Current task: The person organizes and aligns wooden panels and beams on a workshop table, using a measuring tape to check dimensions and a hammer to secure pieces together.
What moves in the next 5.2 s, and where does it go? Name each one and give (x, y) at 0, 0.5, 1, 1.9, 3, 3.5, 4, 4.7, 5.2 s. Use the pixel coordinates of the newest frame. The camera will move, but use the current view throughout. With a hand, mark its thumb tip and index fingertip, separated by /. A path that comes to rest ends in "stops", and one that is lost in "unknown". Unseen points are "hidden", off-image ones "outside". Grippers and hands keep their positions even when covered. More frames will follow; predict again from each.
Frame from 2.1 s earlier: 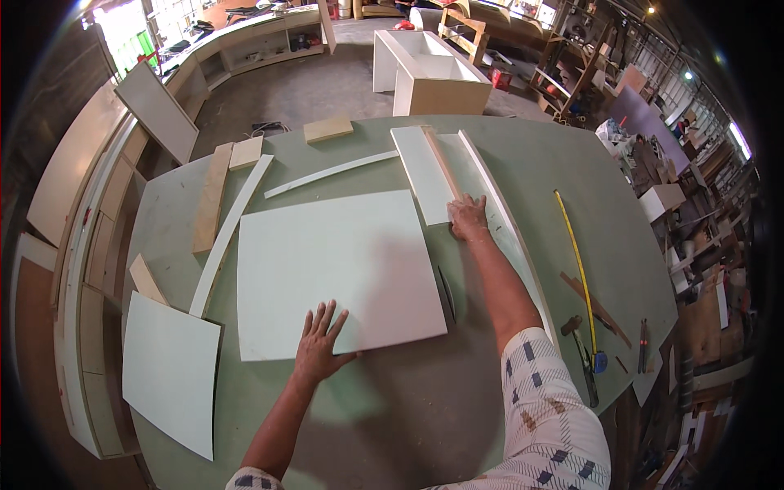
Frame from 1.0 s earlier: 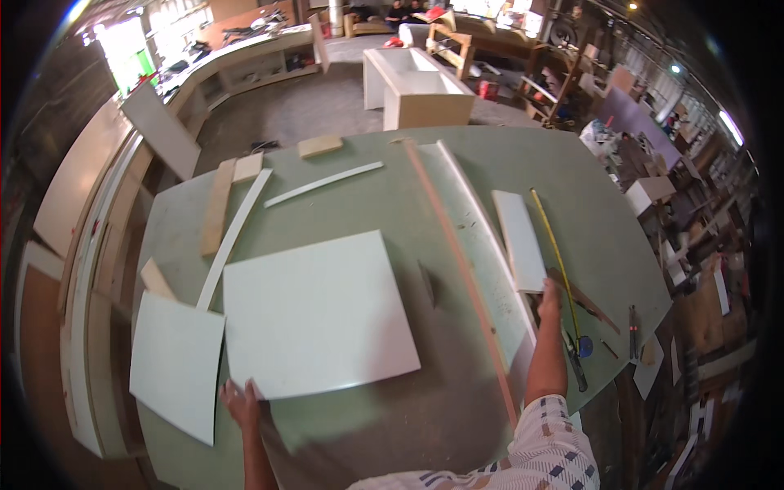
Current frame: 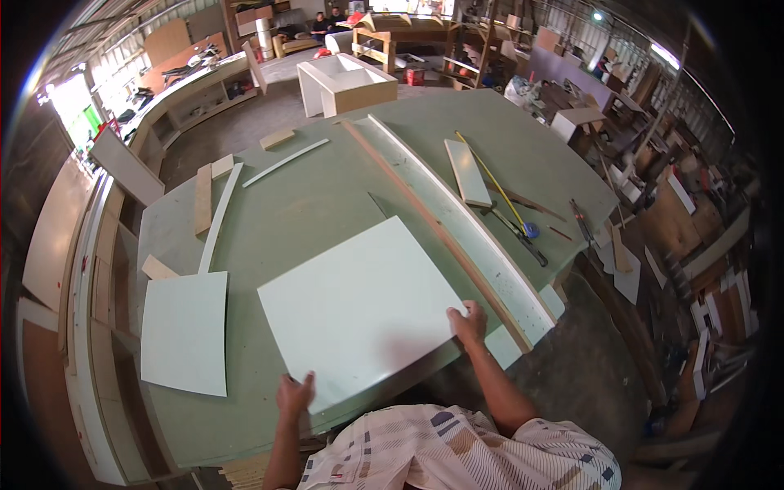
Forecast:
large white panel: (361, 312) (386, 309) (390, 304) (377, 282) (368, 264) (366, 264) (351, 242) (334, 216) (330, 212)
left hand: (311, 372)/(292, 377) (346, 369)/(320, 372) (349, 360)/(322, 363) (336, 336)/(313, 345) (335, 323)/(301, 315) (398, 320)/(371, 287) (380, 292)/(354, 258) unknown
right hand: (450, 308)/(465, 300) (467, 317)/(477, 308) (427, 329)/(430, 310) (412, 301)/(415, 282) (415, 279)/(419, 262) (465, 277)/(455, 265) (445, 252)/(437, 240) (421, 218)/(412, 207) (416, 213)/(407, 201)

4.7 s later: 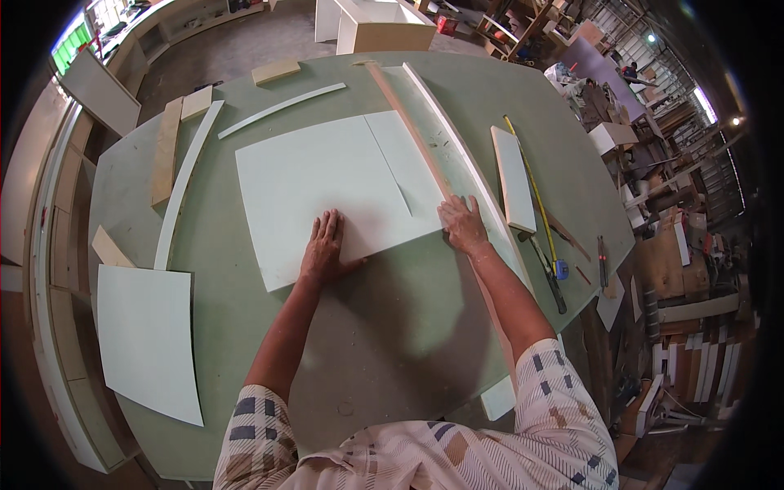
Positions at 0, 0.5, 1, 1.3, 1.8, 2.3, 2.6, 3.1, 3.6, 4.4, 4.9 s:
large white panel: (337, 194) (332, 186) (332, 181) (322, 182) (311, 185) (299, 270) (302, 282) (293, 285) (311, 301) (415, 322) (414, 313)
narrow white board: hidden hidden hidden (398, 157) (379, 130) (376, 116) (403, 113) (505, 182) (516, 189) stops
right hand: (450, 222)/(440, 205) (444, 214)/(436, 195) (444, 208)/(434, 192) (443, 206)/(433, 189) (420, 174)/(411, 157) (374, 149)/(393, 130) (433, 126)/(438, 135) (515, 211)/(527, 211) (388, 322)/(402, 306) (463, 363)/(469, 352) (449, 369)/(456, 342)

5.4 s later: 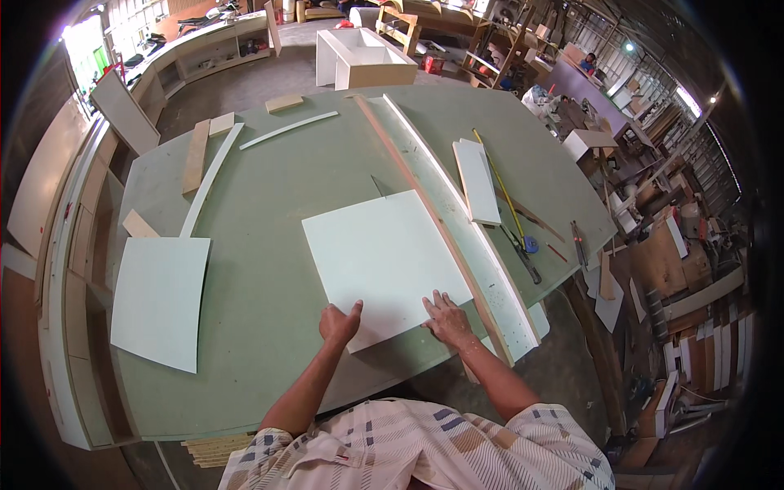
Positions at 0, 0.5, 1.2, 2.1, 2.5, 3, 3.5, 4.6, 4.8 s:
large white panel: (385, 265) (376, 245) (371, 223) (355, 204) (351, 195) (345, 182) (342, 176) (331, 173) (331, 174)
left hand: (360, 301)/(339, 312) (347, 271)/(327, 286) (351, 261)/(314, 249) (372, 259)/(354, 224) (366, 245)/(348, 211) (360, 229)/(343, 197) (356, 220)/(340, 190) stops
right hand: (423, 321)/(426, 296) (412, 297)/(413, 271) (413, 272)/(413, 251) (438, 234)/(430, 222) (434, 222)/(424, 210) (426, 208)/(417, 197) (420, 199)/(412, 189) (418, 198)/(410, 187) (417, 192)/(409, 182)

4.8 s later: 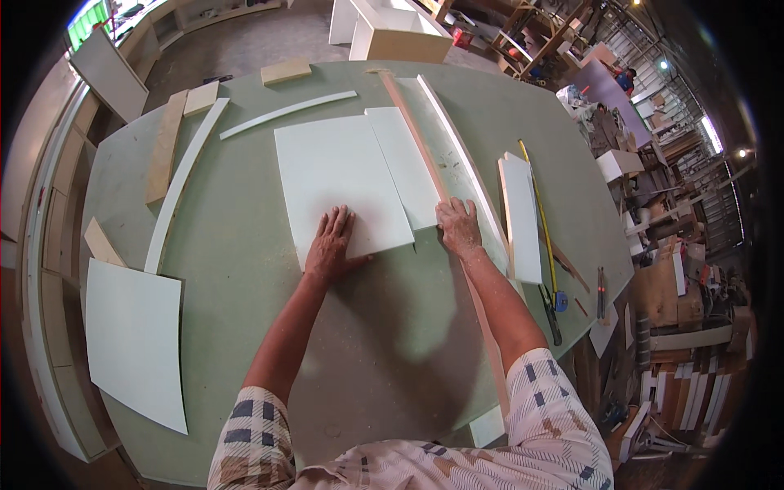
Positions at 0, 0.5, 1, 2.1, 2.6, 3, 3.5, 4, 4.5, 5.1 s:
large white panel: (341, 190) (322, 203) (292, 300) (294, 333) (408, 344) (426, 339) (427, 333) (419, 309) (408, 276) (399, 249)
narrow white board: (404, 165) (384, 130) (390, 107) (516, 206) stops
left hand: (369, 254)/(350, 209) (351, 280)/(328, 235) (338, 382)/(310, 344) (277, 372)/(256, 369) (395, 383)/(369, 369) (410, 375)/(386, 361) (408, 370)/(375, 348) (402, 346)/(367, 325) (388, 304)/(354, 287) (378, 273)/(346, 259)
right hand: (447, 221)/(439, 205) (406, 163)/(409, 160) (393, 144)/(407, 140) (355, 365)/(368, 345) (459, 371)/(471, 361) (471, 378)/(478, 369) (462, 397)/(468, 370) (458, 372)/(462, 346) (448, 339)/(451, 311) (441, 312)/(443, 283)

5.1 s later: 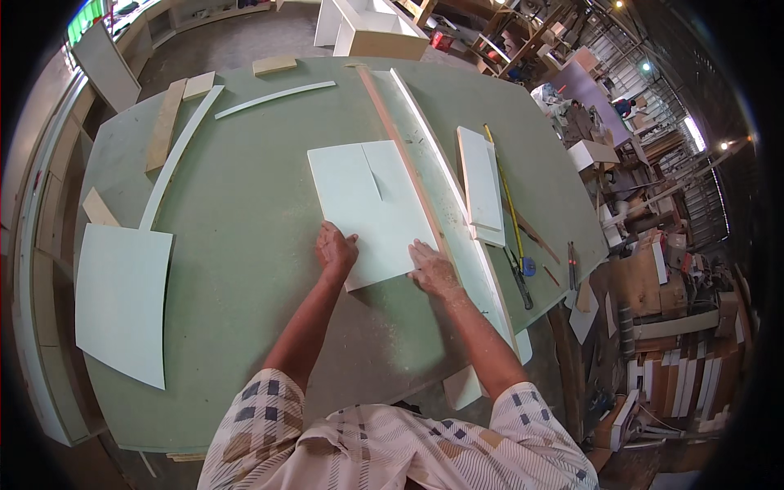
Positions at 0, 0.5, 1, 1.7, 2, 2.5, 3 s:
large white panel: (371, 212) (368, 202) (358, 170) (353, 159) (349, 161) (341, 160) (334, 155)
left hand: (352, 235)/(323, 222) (349, 222)/(321, 211) (339, 188)/(318, 183) (335, 175)/(315, 170) (334, 173)/(314, 168) (333, 171)/(314, 166) (328, 168)/(307, 160)
right hand: (411, 271)/(411, 244) (435, 251)/(426, 233) (423, 217)/(413, 199) (415, 204)/(409, 187) (414, 203)/(408, 185) (414, 199)/(406, 183) (408, 190)/(400, 174)

